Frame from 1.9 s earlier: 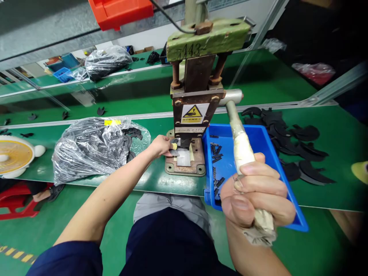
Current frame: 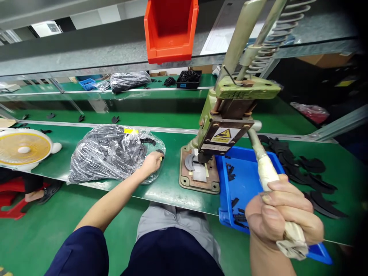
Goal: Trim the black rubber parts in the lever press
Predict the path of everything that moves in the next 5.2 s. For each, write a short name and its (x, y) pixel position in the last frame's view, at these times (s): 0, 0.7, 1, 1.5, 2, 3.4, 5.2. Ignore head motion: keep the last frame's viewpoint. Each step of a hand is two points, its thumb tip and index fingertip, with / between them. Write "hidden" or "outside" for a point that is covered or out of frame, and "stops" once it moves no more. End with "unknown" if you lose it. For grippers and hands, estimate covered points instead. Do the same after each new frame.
curved black rubber part: (160, 153) (163, 152) (164, 152) (172, 154) (174, 153) (173, 168) (193, 162)
left hand: (158, 158)/(163, 157) (163, 156)/(164, 155) (161, 156)/(162, 149) (172, 152)/(168, 151) (172, 154)/(169, 150) (176, 162)/(175, 155) (194, 162)/(195, 155)

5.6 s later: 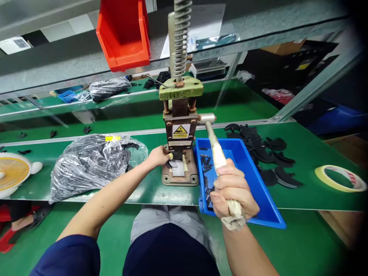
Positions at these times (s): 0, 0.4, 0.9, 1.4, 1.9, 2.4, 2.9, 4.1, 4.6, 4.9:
tape-wrapped press lever: (235, 150) (262, 135) (248, 118) stops
curved black rubber part: (171, 163) (171, 165) (159, 177) (157, 195) (160, 190) (157, 168) (159, 180) hidden (116, 126) (113, 127)
curved black rubber part: (170, 160) (170, 159) (157, 173) (155, 193) (159, 186) (157, 166) (158, 177) hidden (115, 125) (113, 126)
left hand: (171, 159)/(169, 155) (173, 160)/(169, 157) (158, 176)/(158, 171) (149, 190)/(158, 192) (145, 186)/(152, 187) (148, 168)/(153, 167) (151, 178)/(157, 176) unknown

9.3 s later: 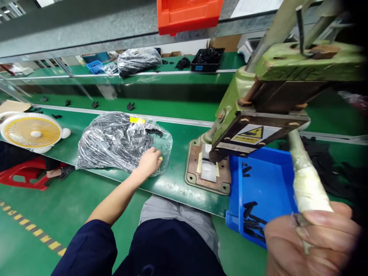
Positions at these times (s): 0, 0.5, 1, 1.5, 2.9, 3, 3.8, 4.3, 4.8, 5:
tape-wrapped press lever: hidden hidden (317, 193) (320, 194) (342, 193) (343, 192) (363, 197) (360, 203) (336, 201) (326, 198)
curved black rubber part: hidden hidden hidden (167, 159) (201, 162) (201, 162) (200, 162) (200, 161) (198, 158) (198, 158)
left hand: (160, 158)/(163, 156) (127, 150)/(127, 140) (145, 156)/(151, 143) (164, 164)/(164, 161) (211, 158)/(199, 155) (210, 158)/(199, 155) (201, 159)/(199, 155) (206, 160)/(198, 156) (196, 153)/(193, 152) (173, 150)/(174, 150)

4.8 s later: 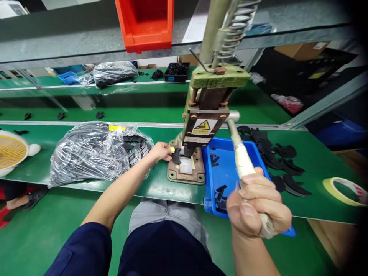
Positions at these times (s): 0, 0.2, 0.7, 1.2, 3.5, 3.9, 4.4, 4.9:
tape-wrapped press lever: (243, 162) (243, 162) (243, 163) (243, 163) (246, 162) (318, 164) (330, 117) (330, 117)
curved black rubber part: (176, 156) (176, 156) (176, 156) (176, 156) (178, 160) (179, 161) (171, 168) (177, 196)
curved black rubber part: hidden hidden (150, 159) (148, 161) (176, 158) (178, 158) (170, 164) (177, 193)
left hand: (173, 152)/(171, 152) (154, 152)/(155, 152) (144, 164)/(146, 164) (150, 161)/(147, 156) (179, 155)/(176, 151) (183, 156)/(177, 153) (170, 170)/(171, 165) (169, 192)/(178, 196)
right hand: (241, 198)/(247, 210) (242, 200)/(250, 212) (238, 199)/(249, 211) (240, 199)/(248, 212) (239, 202)/(247, 209) (286, 168)/outside (183, 171)/(180, 169) (173, 195)/(172, 197)

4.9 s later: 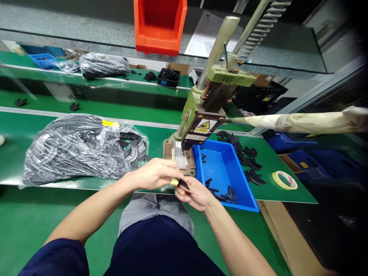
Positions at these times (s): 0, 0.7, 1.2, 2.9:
curved black rubber part: (183, 185) (185, 198) (200, 218) (191, 202)
curved black rubber part: (183, 182) (185, 195) (199, 216) (190, 198)
left hand: (179, 180)/(185, 184) (180, 189)/(188, 196) (196, 212)/(197, 216) (182, 211)/(188, 219)
right hand: (179, 184)/(176, 187) (183, 193)/(173, 203) (184, 209)/(190, 225) (184, 214)/(183, 226)

